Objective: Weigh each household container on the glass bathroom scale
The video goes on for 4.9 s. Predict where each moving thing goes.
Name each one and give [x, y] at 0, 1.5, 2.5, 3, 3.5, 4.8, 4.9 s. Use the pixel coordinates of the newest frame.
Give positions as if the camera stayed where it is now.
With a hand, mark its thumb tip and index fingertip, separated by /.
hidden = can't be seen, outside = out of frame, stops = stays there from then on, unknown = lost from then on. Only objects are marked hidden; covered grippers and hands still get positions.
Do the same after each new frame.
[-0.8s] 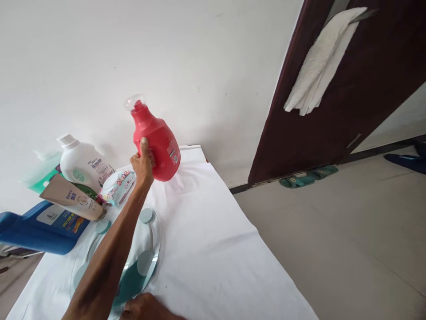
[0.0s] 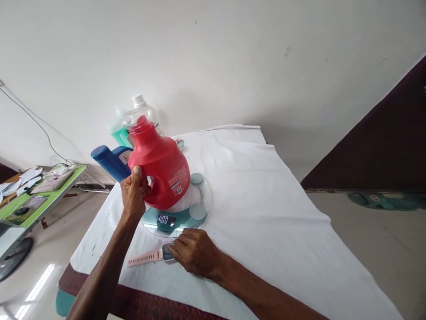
red detergent jug: [160, 167] [160, 171] [208, 116] [226, 113] stops
pack of wet wipes: [179, 144] [179, 144] [179, 144] [179, 144] [175, 147] [175, 183] [173, 185]
left hand: [136, 165]/[137, 188] [117, 192]/[130, 199] [209, 101]/[199, 122] [221, 104]/[219, 119] [177, 152]/[164, 143] [176, 195]/[166, 175] [175, 192]/[162, 173]

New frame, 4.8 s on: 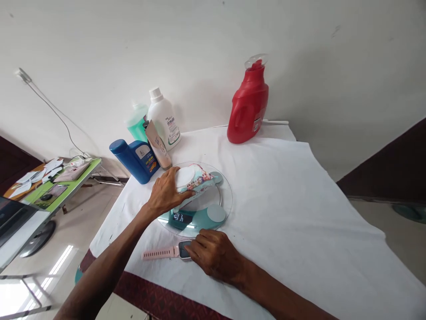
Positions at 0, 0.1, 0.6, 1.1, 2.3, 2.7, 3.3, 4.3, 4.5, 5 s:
pack of wet wipes: [193, 180] [192, 182] [188, 188] [188, 188] [193, 159] [217, 123] [217, 130] stops
beige squeeze tube: [158, 145] [158, 145] [158, 145] [158, 145] [158, 145] [158, 145] hidden [184, 162] [188, 163] [189, 161]
left hand: [194, 193]/[183, 171] [193, 190]/[179, 169] [153, 183]/[160, 186] [154, 184]/[158, 185] [196, 158]/[182, 149] [222, 123]/[208, 121] [190, 131]/[168, 115] [184, 150]/[181, 157] [189, 155]/[186, 161] [140, 186]/[147, 189]

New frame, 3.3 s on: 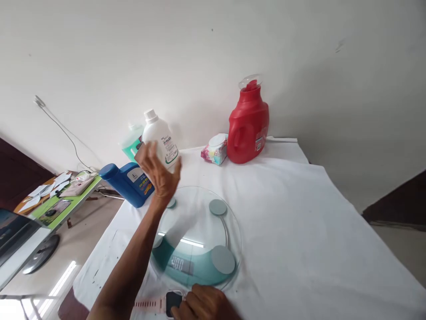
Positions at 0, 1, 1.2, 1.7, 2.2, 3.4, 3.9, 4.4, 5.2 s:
beige squeeze tube: hidden [175, 189] [179, 189] [182, 186] [182, 186] [236, 142] [237, 142] [236, 146] [236, 146]
left hand: [180, 157]/[156, 141] [166, 184]/[165, 189] [170, 192]/[169, 195] [127, 215]/[137, 216] [135, 215]/[140, 215] [252, 150]/[240, 150] [251, 151]/[232, 145] [129, 176]/[93, 174] [125, 195]/[122, 186]
right hand: [179, 295]/outside [171, 305]/outside [171, 305]/[184, 319] [173, 302]/outside [172, 303]/outside [160, 299]/[176, 297] [175, 305]/outside [175, 303]/outside [174, 300]/outside

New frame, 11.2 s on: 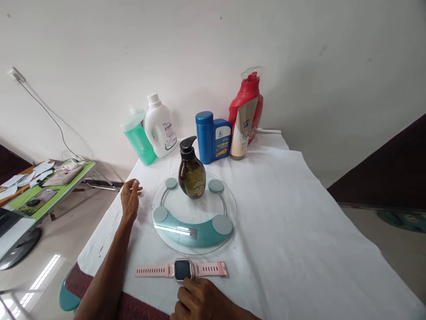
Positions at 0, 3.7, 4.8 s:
white detergent jug: [160, 127] [152, 138] [174, 165]
left hand: [137, 179]/[137, 180] [139, 134]/[132, 155] [126, 180]/[136, 195]
right hand: [169, 302]/[186, 315] [175, 300]/[185, 309] [173, 293]/[190, 308]

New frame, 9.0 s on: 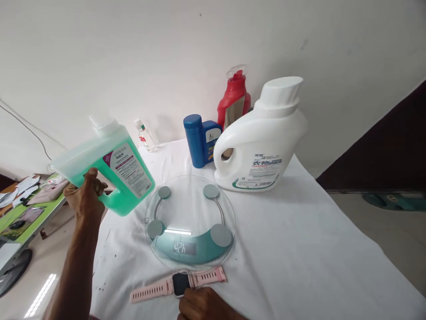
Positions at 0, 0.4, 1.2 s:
clear jug of green liquid: [110, 171] [154, 186] [162, 179]
left hand: [99, 165]/[93, 185] [135, 184]/[126, 206] [111, 197]/[128, 196]

